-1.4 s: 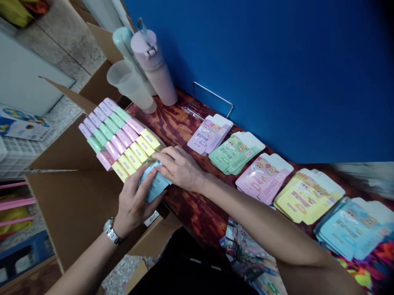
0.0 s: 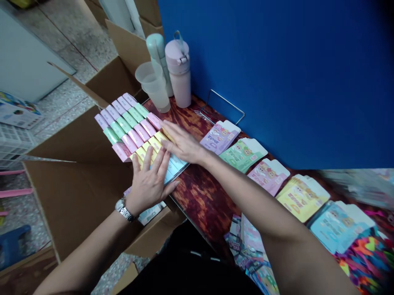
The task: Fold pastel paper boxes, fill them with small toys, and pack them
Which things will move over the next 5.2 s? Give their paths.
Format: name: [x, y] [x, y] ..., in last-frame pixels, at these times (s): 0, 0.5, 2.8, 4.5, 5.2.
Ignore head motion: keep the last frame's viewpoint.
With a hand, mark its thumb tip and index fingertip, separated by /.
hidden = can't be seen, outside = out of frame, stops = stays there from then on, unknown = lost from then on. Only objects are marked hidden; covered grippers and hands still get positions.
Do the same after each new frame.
white display carton of pastel boxes: [139, 139] [143, 144] [161, 180] outside outside
left hand: [179, 180]/[173, 153] [125, 148]/[108, 134] [146, 200]/[145, 175] unknown
right hand: [161, 140]/[156, 123] [146, 141]/[149, 115] [179, 185]/[178, 155] unknown

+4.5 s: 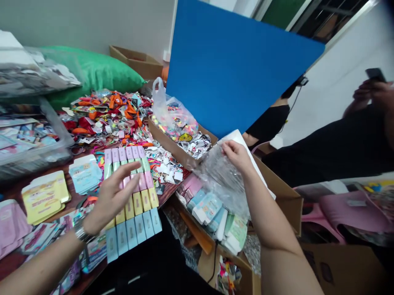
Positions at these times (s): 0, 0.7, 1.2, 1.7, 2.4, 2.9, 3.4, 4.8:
clear plastic bag: [225, 176] [239, 116] [202, 148] [166, 112] [105, 88] [104, 94] [117, 111] [103, 102]
left hand: [141, 176]/[141, 165] [204, 203]/[205, 190] [176, 138]/[168, 129] [136, 95]/[127, 79] [44, 44]/[54, 67] [112, 97]/[117, 75] [66, 83]/[29, 53] [58, 108]/[61, 92]
right hand: [223, 144]/[219, 146] [261, 84]/[248, 88] [180, 135]/[176, 131] [187, 66]/[176, 56] [151, 55]/[144, 16] [112, 86]/[87, 42] [103, 53]/[105, 71] [146, 104]/[138, 106]

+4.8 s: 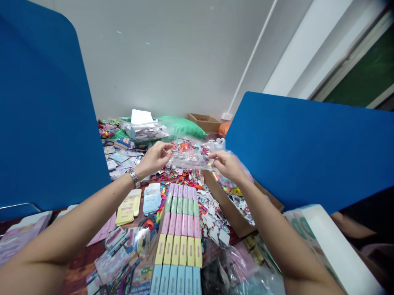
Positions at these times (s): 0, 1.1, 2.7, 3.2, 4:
clear plastic bag: [191, 156] [185, 161] [188, 168] stops
left hand: [170, 157]/[174, 148] [169, 174]/[175, 173] [176, 187]/[171, 176] [175, 185]/[177, 184] [172, 189]/[175, 189]
right hand: [217, 161]/[210, 161] [205, 181]/[198, 179] [198, 197]/[198, 189] [206, 195]/[204, 190] [209, 210]/[206, 209]

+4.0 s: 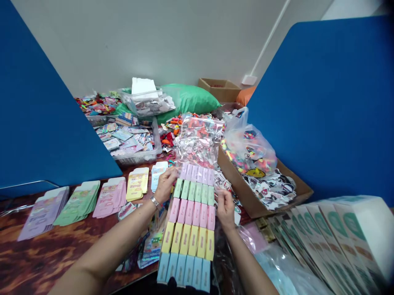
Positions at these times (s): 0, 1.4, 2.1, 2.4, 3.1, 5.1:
white display carton of pastel boxes: [191, 220] [191, 221] [204, 146] [213, 132] [205, 178] [205, 178]
clear plastic bag: [197, 149] [190, 215] [209, 132] [222, 106] [208, 168] [207, 162]
left hand: [177, 171]/[181, 171] [161, 240]/[169, 232] [189, 98]/[192, 107] [193, 20]/[195, 44] [180, 81]/[183, 99] [176, 90]/[180, 94]
right hand: [220, 194]/[216, 191] [210, 267]/[201, 254] [254, 89]/[245, 102] outside [313, 55]/[320, 36] outside

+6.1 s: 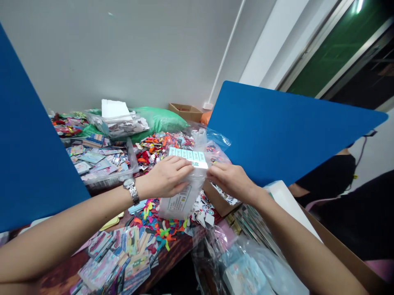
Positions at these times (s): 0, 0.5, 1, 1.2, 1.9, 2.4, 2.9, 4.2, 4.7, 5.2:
clear plastic bag: [184, 184] [182, 184] [180, 183] [178, 183] [180, 182] [185, 181] [184, 179] [177, 184] [177, 184] [175, 180]
left hand: [187, 183]/[195, 169] [184, 182]/[179, 179] [169, 183]/[162, 185] [167, 177]/[159, 179] [175, 176]/[173, 171] [178, 178]/[189, 172] [183, 178]/[191, 170] [181, 176]/[182, 172] [175, 174]/[182, 160] [159, 173]/[155, 178]
right hand: [208, 175]/[211, 179] [203, 170]/[204, 172] [203, 173]/[205, 178] [201, 174]/[202, 177] [205, 169]/[207, 174] [209, 164]/[207, 168] [191, 128]/[189, 119] [184, 171]/[183, 173] [183, 176]/[180, 177] [181, 178]/[174, 180]

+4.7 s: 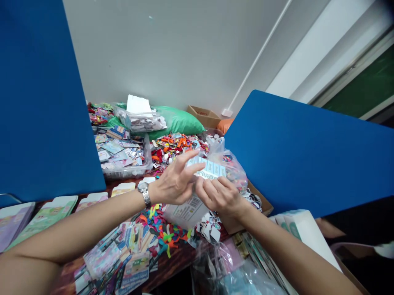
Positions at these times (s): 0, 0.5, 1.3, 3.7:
left hand: [194, 180]/[206, 168] [177, 176]/[172, 180] [197, 180]/[208, 166] unknown
right hand: [201, 185]/[198, 185] [199, 185]/[191, 187] [215, 195]/[211, 189] unknown

